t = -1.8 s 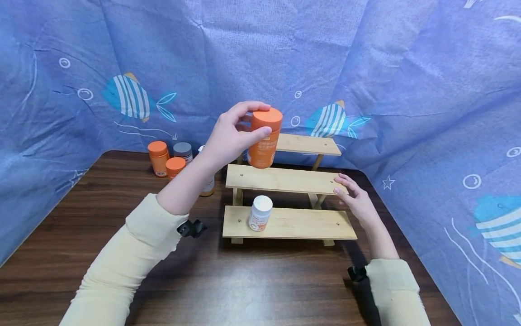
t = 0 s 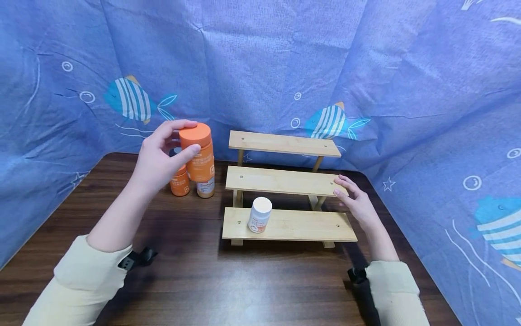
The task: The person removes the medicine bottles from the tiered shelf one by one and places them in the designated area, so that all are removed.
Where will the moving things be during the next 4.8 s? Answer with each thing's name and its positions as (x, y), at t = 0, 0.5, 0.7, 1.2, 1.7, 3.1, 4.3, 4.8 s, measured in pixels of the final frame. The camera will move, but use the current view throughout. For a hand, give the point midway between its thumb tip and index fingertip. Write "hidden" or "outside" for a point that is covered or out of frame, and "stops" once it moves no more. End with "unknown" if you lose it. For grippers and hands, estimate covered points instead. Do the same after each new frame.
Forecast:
large orange medicine bottle: (199, 153) (178, 158) (170, 161) (154, 167) (150, 171) (154, 178) stops
left hand: (196, 134) (173, 142) (165, 145) (148, 152) (143, 159) (147, 166) (156, 162) (172, 162)

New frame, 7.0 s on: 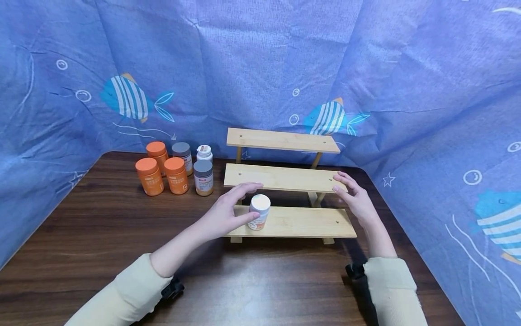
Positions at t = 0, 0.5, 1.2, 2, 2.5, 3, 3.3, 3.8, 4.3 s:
small white bottle with orange label: (258, 212) (258, 213) (256, 214) (241, 212) (227, 212) (210, 204) (204, 201) stops
left hand: (262, 201) (261, 207) (259, 207) (242, 205) (227, 205) (208, 197) (202, 195) stops

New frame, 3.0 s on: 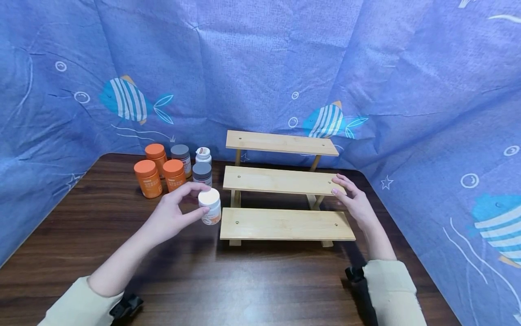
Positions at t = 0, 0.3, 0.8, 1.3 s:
small white bottle with orange label: (210, 206) (204, 203) stops
left hand: (207, 200) (201, 197) stops

